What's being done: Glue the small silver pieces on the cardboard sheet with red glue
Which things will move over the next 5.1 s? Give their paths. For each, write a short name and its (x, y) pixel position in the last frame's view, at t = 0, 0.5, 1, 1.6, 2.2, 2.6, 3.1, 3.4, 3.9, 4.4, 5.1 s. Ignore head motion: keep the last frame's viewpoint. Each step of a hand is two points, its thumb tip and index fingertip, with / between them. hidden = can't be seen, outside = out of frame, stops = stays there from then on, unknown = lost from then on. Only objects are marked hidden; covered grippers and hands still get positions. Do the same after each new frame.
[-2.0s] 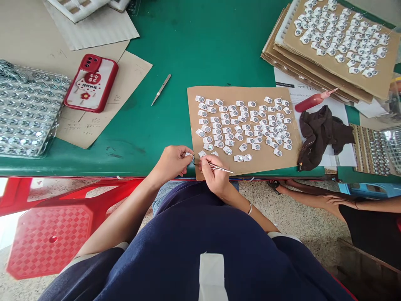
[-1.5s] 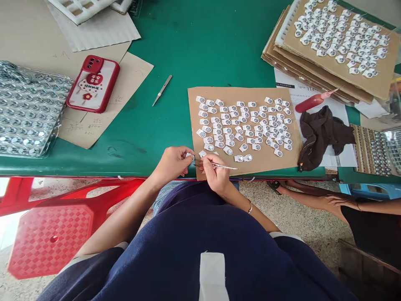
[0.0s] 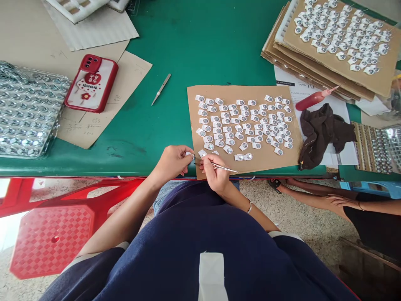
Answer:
long metal tweezers: (217, 166) (217, 166) (216, 164) (218, 164) (219, 163) (218, 163) (226, 160) (283, 162) (335, 177) (359, 163) (328, 140)
small white tab with silver oval: (190, 155) (190, 155) (191, 154) (191, 155) (191, 155) (191, 155) (191, 155) (191, 129) (229, 86) (227, 90) (227, 90)
left hand: (194, 157)/(195, 156) (194, 157)/(195, 156) (194, 157)/(195, 156) (195, 156)/(195, 155) (195, 156)/(195, 155) (195, 156)/(195, 155) (195, 156)/(194, 155) (199, 130)/(197, 128) (232, 90)/(230, 86) (194, 64)/(188, 77) (170, 72)/(164, 94)
right hand: (206, 160)/(202, 161) (205, 160)/(201, 161) (205, 159)/(201, 161) (205, 157)/(201, 161) (206, 158)/(202, 161) (206, 157)/(202, 160) (217, 158)/(211, 163) (264, 157)/(258, 158) (332, 168)/(329, 164) (359, 148)/(359, 149) (317, 145)/(332, 130)

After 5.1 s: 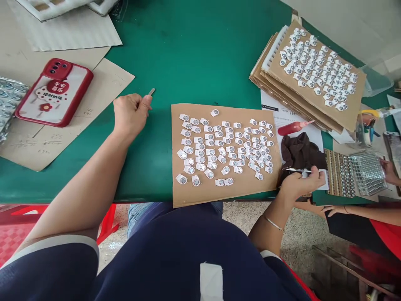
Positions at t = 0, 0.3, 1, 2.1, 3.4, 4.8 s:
left hand: (151, 95)/(145, 113) (159, 107)/(153, 116) (153, 106)/(149, 114) (155, 109)/(151, 116) stops
right hand: (295, 174)/(309, 162) (204, 166)/(191, 158) (187, 162)/(181, 162) (192, 138)/(184, 138) (195, 122)/(185, 121) (201, 133)/(197, 138)

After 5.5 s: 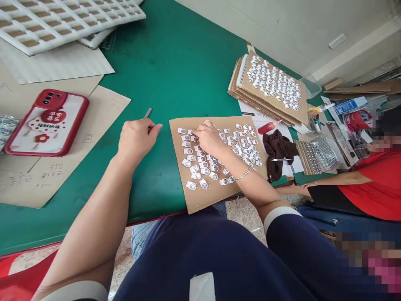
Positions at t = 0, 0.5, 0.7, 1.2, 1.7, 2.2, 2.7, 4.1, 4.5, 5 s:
left hand: (161, 126)/(155, 132) (160, 125)/(154, 131) (160, 125)/(154, 131) (161, 126)/(155, 131) (162, 126)/(155, 131) (161, 126)/(155, 131) (162, 125)/(155, 129) (166, 127)/(159, 129) (201, 157)/(199, 157) (204, 159)/(203, 158)
right hand: (202, 135)/(194, 138) (200, 135)/(194, 140) (204, 135)/(195, 138) (211, 155)/(202, 155) (208, 155)/(202, 160) (212, 159)/(203, 159) (208, 160)/(206, 168) (212, 162)/(202, 164) (236, 141)/(222, 138) (230, 131)/(218, 125)

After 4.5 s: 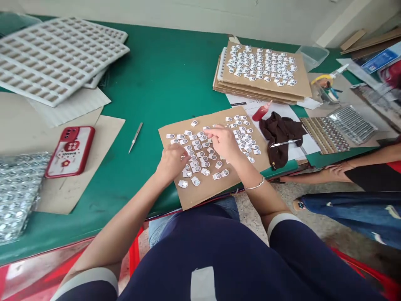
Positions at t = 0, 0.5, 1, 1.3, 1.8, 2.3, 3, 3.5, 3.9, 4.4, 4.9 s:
small white tab with silver oval: hidden hidden (197, 128) (192, 130) (198, 128) (197, 130) (195, 132) (194, 134) (194, 135) (180, 121) (179, 127)
left hand: (189, 157)/(187, 157) (192, 159)/(190, 158) (200, 129)/(196, 131) (197, 132)/(194, 133) unknown
right hand: (215, 135)/(202, 135) (207, 126)/(194, 124) (203, 125)/(203, 137) (201, 128)/(206, 138) (200, 128)/(205, 134) unknown

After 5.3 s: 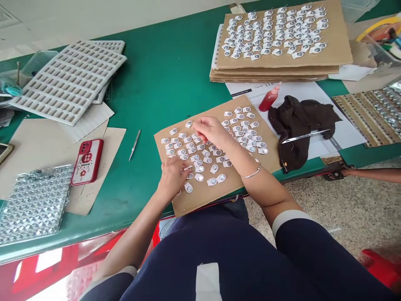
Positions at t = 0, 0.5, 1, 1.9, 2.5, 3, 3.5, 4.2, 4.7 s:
left hand: (188, 167)/(186, 166) (182, 134)/(184, 134) (186, 142)/(183, 135) (185, 143)/(181, 138) (184, 145)/(182, 139) (192, 165)/(191, 160) (200, 163)/(197, 164) (183, 139)/(182, 139) (186, 144)/(181, 140)
right hand: (191, 123)/(195, 130) (182, 133)/(191, 144) (182, 134)/(191, 142) (181, 135)/(186, 145) (183, 134)/(187, 143) (194, 121)/(195, 128) (192, 119)/(196, 128) (182, 134)/(188, 144) (181, 134)/(186, 144)

